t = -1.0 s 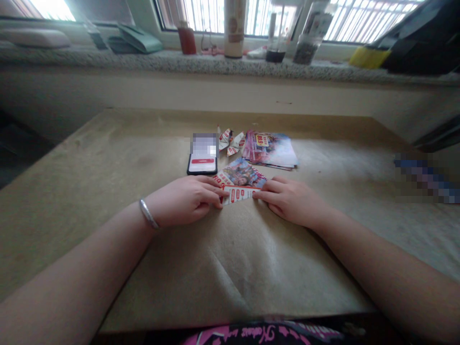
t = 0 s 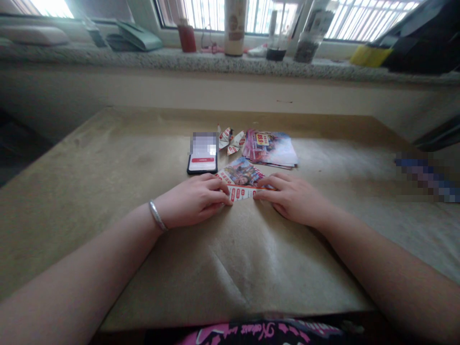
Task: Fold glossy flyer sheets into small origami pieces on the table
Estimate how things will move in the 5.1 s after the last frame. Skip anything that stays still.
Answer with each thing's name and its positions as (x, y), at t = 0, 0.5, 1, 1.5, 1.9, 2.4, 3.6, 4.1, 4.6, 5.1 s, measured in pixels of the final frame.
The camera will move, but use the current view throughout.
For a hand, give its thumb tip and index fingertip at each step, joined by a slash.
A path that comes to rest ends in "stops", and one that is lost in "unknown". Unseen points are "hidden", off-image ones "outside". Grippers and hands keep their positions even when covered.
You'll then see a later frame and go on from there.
glossy printed flyer sheet: (241, 179) (242, 179) (243, 180) (243, 180) (244, 180) (244, 180) (254, 197) (249, 196) (255, 181) (250, 182)
left hand: (224, 204)/(233, 206) (221, 204)/(230, 208) (217, 204)/(228, 209) (211, 205)/(224, 211) (210, 207)/(223, 211) (219, 201)/(225, 203) (232, 209)/(240, 190) (231, 203)/(239, 187) (235, 207)/(243, 196) (236, 199)/(234, 196)
right hand: (269, 199)/(254, 197) (283, 196)/(264, 196) (293, 193)/(273, 195) (296, 190)/(279, 195) (294, 187)/(285, 192) (273, 197)/(263, 194) (270, 194)/(262, 182) (270, 192)/(272, 190) (273, 189)/(268, 190) (264, 206)/(257, 200)

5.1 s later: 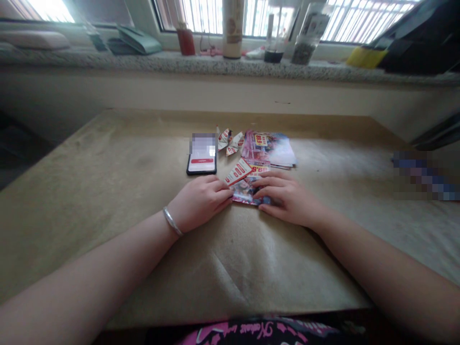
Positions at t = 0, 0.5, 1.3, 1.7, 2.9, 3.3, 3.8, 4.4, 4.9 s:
glossy printed flyer sheet: (248, 183) (249, 183) (260, 183) (262, 184) (257, 186) (256, 185) (250, 185) stops
left hand: (234, 199)/(232, 196) (231, 199)/(227, 199) (230, 208)/(244, 196) (233, 208)/(245, 194) (234, 212)/(247, 200) (234, 213)/(245, 198) (235, 212)/(245, 198) (237, 209)/(244, 197) (238, 209)/(242, 197)
right hand: (261, 206)/(255, 201) (263, 206)/(260, 207) (272, 188)/(274, 193) (272, 188)/(273, 190) (258, 193)/(259, 193) (259, 190)/(262, 190) (253, 190)/(256, 191) stops

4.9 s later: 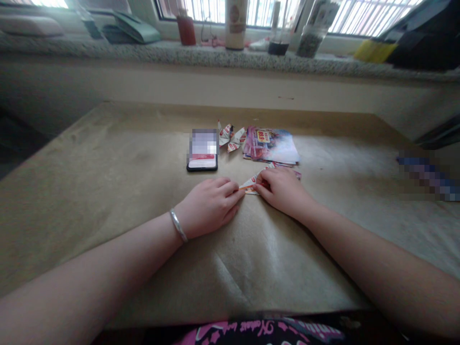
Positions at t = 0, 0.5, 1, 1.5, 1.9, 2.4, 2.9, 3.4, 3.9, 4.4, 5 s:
glossy printed flyer sheet: (254, 182) (249, 183) (249, 184) (248, 184) (249, 185) (248, 185) (248, 185) (243, 185) (252, 180) (249, 179) (251, 176)
left hand: (241, 206)/(245, 194) (237, 206)/(244, 194) (236, 204)/(240, 196) (234, 203)/(240, 197) (232, 201)/(239, 197) (220, 200)/(235, 197) (215, 198)/(231, 198) (226, 201)/(236, 197) stops
right hand: (255, 186)/(260, 188) (248, 187)/(254, 187) (248, 187)/(255, 190) (248, 187)/(255, 190) (248, 187)/(255, 190) (248, 188)/(255, 191) (248, 188)/(255, 191) (244, 186)/(248, 190) (254, 189)/(257, 189) (250, 192)/(246, 194) (248, 198)/(240, 195)

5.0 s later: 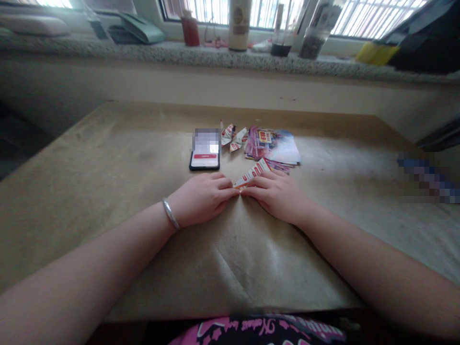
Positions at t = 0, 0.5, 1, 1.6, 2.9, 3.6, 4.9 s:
glossy printed flyer sheet: (253, 174) (253, 175) (256, 176) (258, 176) (259, 177) (260, 178) (249, 183)
left hand: (229, 198)/(241, 193) (228, 199)/(238, 196) (227, 198)/(238, 195) (231, 199)/(241, 194) (218, 197)/(228, 200) (214, 197)/(225, 202) (227, 201)/(244, 193)
right hand: (250, 196)/(241, 193) (258, 195)/(247, 194) (272, 192)/(259, 193) (287, 190)/(269, 192) (298, 187)/(280, 192) (297, 188)/(284, 193) (271, 187)/(258, 175)

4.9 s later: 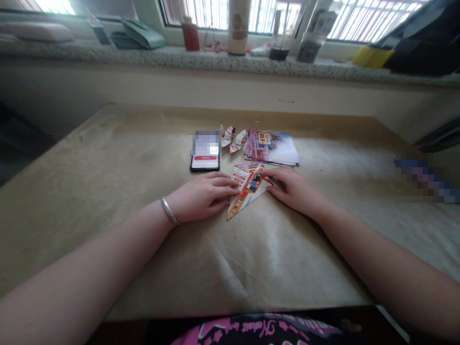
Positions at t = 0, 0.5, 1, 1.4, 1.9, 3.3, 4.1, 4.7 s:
left hand: (228, 201)/(244, 193) (233, 204)/(247, 197) (237, 201)/(250, 193) (240, 209)/(250, 193) (231, 202)/(234, 197) (221, 198)/(227, 193) (227, 183)/(217, 189) (219, 187)/(213, 188)
right hand: (270, 188)/(258, 176) (274, 183)/(265, 171) (269, 196)/(265, 191) (269, 198)/(253, 192) (271, 202)/(256, 197) (282, 195)/(278, 199) (266, 187)/(280, 191) (277, 189)/(282, 192)

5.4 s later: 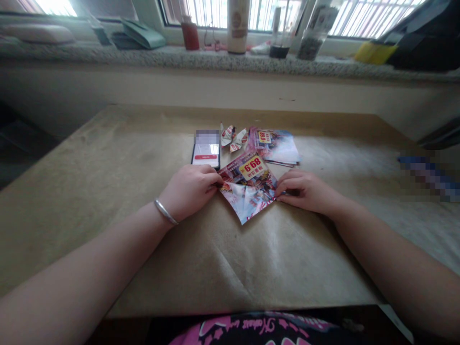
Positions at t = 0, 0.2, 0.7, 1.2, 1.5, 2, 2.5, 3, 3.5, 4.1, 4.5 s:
glossy printed flyer sheet: (248, 185) (248, 185) (246, 188) (244, 186) (243, 189) (243, 181) (244, 178) (240, 179) (240, 179) (241, 175) (241, 175)
left hand: (218, 186)/(223, 186) (228, 198)/(233, 189) (232, 205)/(233, 199) (227, 205)/(226, 201) (231, 215)/(232, 200) (235, 210)/(233, 208) (240, 197)/(236, 200) (229, 190)/(223, 195) (230, 186)/(223, 189) (230, 195)/(234, 189) (230, 194)/(233, 186)
right hand: (278, 197)/(277, 200) (278, 197)/(275, 199) (273, 198)/(267, 196) (267, 203)/(261, 204) (266, 203)/(261, 203) (265, 200)/(263, 203) (264, 198)/(262, 201) (261, 196)/(256, 198) (261, 196)/(255, 196) (260, 192)/(256, 192) (260, 191)/(255, 190)

